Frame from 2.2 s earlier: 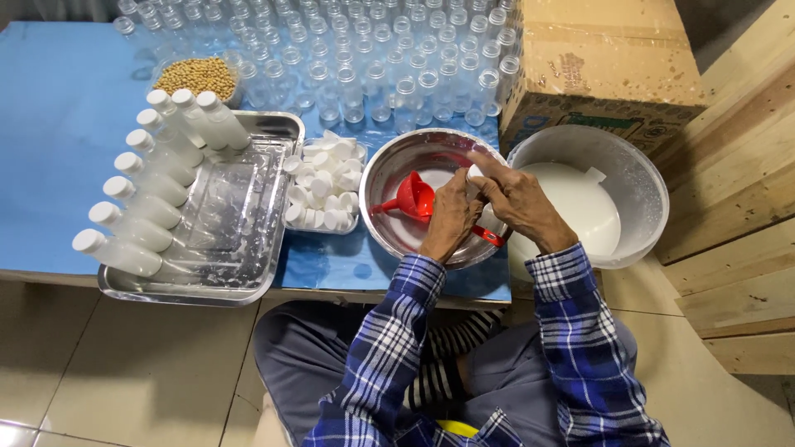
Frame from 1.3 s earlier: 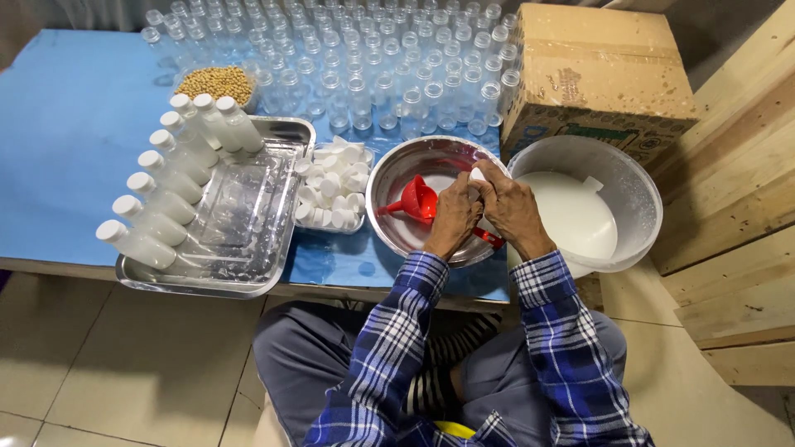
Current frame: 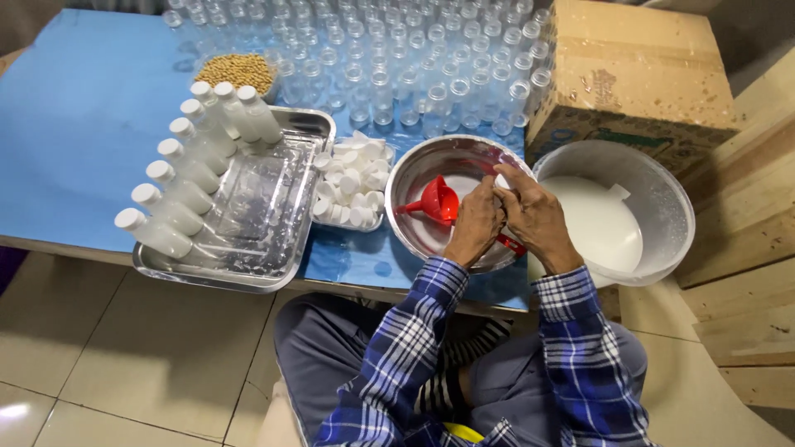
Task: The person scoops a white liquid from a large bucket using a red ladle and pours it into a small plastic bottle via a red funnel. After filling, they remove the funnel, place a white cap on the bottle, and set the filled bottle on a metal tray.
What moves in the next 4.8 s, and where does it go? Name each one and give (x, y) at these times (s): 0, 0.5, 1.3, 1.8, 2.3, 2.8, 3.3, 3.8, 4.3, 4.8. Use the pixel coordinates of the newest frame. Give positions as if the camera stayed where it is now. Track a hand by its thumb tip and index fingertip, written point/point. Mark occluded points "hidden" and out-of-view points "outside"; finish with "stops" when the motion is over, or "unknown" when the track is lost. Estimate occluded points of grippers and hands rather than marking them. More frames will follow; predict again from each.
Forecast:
filled bottle with white cap: (501, 194) (513, 180) (276, 130) (277, 122) stops
left hand: (498, 210)/(499, 187) (510, 202)/(506, 157) (292, 150)/(255, 140) (286, 169)/(289, 160) (286, 166)/(284, 151) (290, 165)/(284, 151) (293, 162)/(287, 163) (292, 169)/(292, 170) (300, 166)/(298, 166) (407, 121)/(403, 110)
right hand: (494, 188)/(494, 165) (501, 176)/(503, 149) (256, 125)/(257, 105) (259, 111)/(267, 96) (276, 132)/(279, 116) (283, 137)/(286, 117) (292, 133)/(290, 125) (401, 168)/(398, 163) (483, 162)/(480, 157) (471, 142)/(471, 134)

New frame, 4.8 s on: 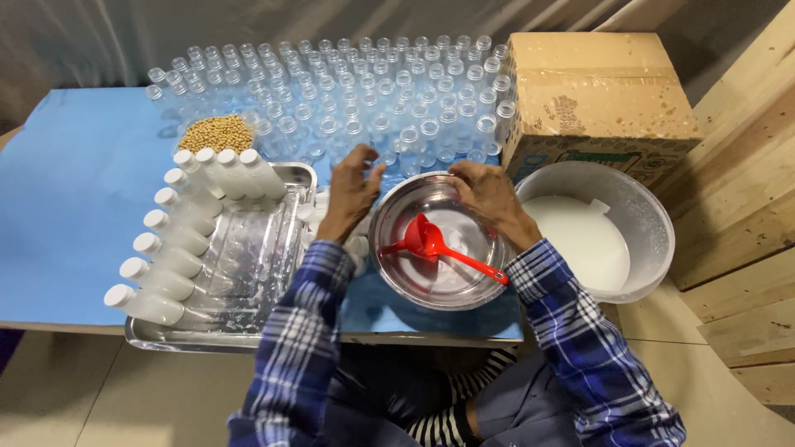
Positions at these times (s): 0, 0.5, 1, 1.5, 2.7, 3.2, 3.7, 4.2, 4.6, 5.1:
clear uncapped plastic bottle: hidden (429, 138) (422, 136) (429, 141) (459, 223) stops
red funnel: (415, 236) (415, 236) (415, 236) (415, 236) (413, 229) (412, 228) (416, 228) (409, 229) (409, 226) (436, 193)
red ladle: (461, 258) (461, 258) (461, 258) (461, 258) (461, 258) (451, 250) (454, 250) (466, 263) (469, 269) (472, 277)
left hand: (383, 167)/(378, 156) (413, 149)/(397, 116) (411, 140)/(406, 124) (417, 152)/(406, 131) (425, 235)/(406, 223) (426, 239)/(412, 246) (417, 236)/(414, 247) (412, 239)/(408, 248) (407, 238)/(405, 247) (415, 212)/(417, 221)
right hand: (448, 181)/(447, 172) (440, 142)/(434, 114) (425, 138)/(420, 124) (428, 142)/(434, 134) (462, 220)/(459, 196) (465, 260)/(481, 253) (473, 268)/(480, 268) (505, 294)/(488, 283) (501, 302)/(491, 291) (497, 322)/(497, 297)

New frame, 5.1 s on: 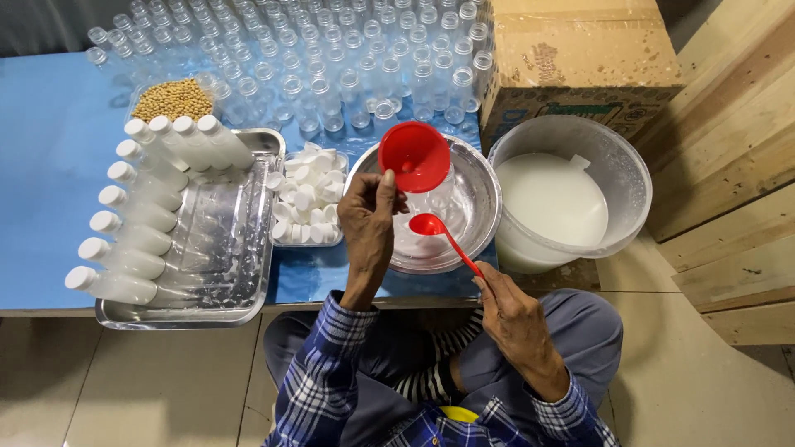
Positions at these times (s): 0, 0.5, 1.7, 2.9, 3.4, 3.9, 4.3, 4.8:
red funnel: (414, 156) (453, 142) (448, 152) stops
red ladle: (453, 243) (457, 245) (535, 230) (546, 186) (552, 188) (544, 194) (552, 203) (553, 201)
left hand: (391, 178)/(394, 188) (426, 161)/(432, 169) (432, 158)/(431, 176) (430, 166)/(433, 182) stops
right hand: (479, 287)/(479, 262) (486, 290)/(488, 266) (570, 265)/(570, 259) (564, 192)/(557, 188) (572, 194)/(561, 192) (562, 196)/(553, 194) (568, 199)/(557, 200) (571, 197)/(561, 197)

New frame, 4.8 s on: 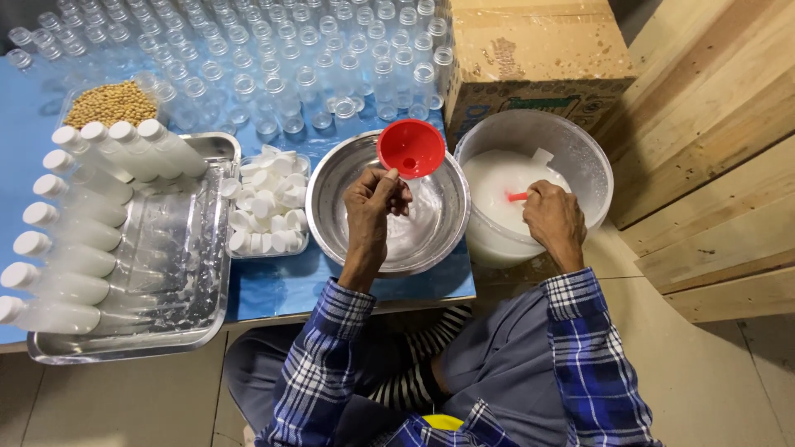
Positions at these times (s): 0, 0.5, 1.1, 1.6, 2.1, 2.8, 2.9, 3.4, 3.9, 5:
red ladle: (518, 196) (524, 183) (529, 181) (536, 170) (507, 135) (462, 150) (503, 147) (514, 195) (543, 167) (522, 160)
right hand: (536, 193)/(526, 193) (545, 184)/(537, 185) (548, 185)/(540, 186) (570, 178)/(558, 171) (559, 131)/(550, 129) (501, 192)/(494, 189) (531, 175)/(529, 167) (525, 189)/(527, 190) (559, 169)/(556, 168) (546, 173)/(545, 167)

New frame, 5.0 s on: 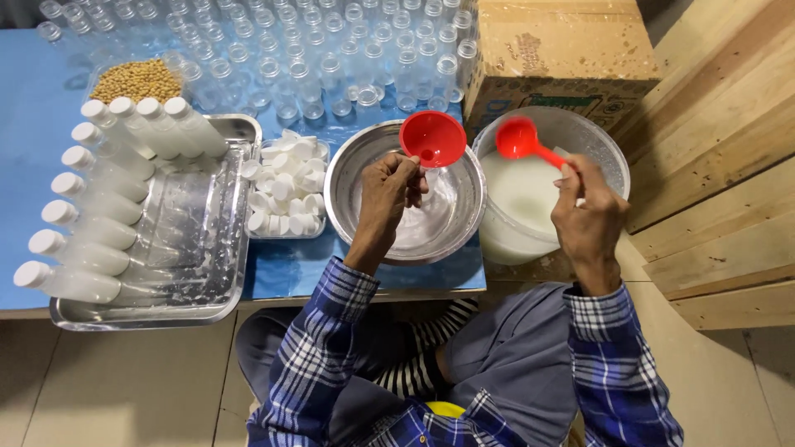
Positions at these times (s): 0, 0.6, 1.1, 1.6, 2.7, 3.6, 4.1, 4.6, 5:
red ladle: (543, 151) (541, 179) (540, 130) (473, 118) (534, 173) (471, 148) (537, 176) (534, 177) (537, 170)
right hand: (566, 165)/(566, 160) (562, 179)/(560, 176) (589, 136)/(587, 131) (503, 171)/(497, 148) (551, 171)/(554, 171) (505, 179)/(488, 170) (543, 173)/(550, 172) (540, 177)/(547, 175) (555, 166)/(557, 170)

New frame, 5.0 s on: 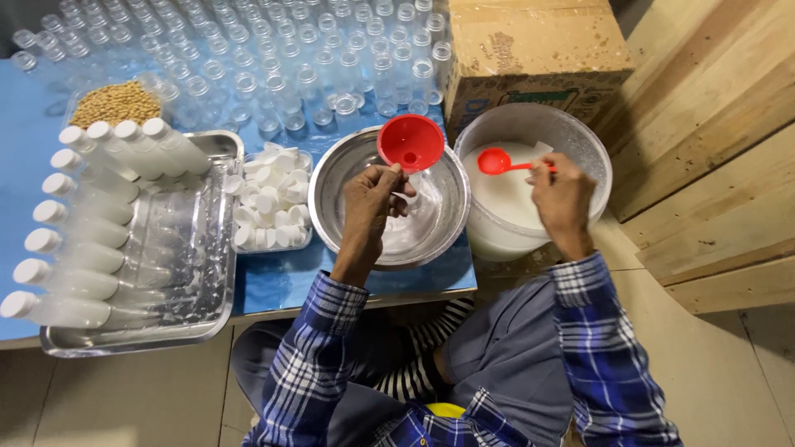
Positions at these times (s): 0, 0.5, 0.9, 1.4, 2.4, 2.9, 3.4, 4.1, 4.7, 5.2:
red ladle: (517, 166) (461, 127) (444, 131) (517, 171) (516, 174) (502, 120) (440, 141) (516, 173) stops
right hand: (534, 161)/(536, 165) (486, 148)/(494, 132) (484, 168)/(474, 162) (522, 170)/(529, 166) (525, 170)/(529, 168) (542, 124)/(544, 113) (471, 167)/(465, 163) (524, 168)/(529, 166) stops

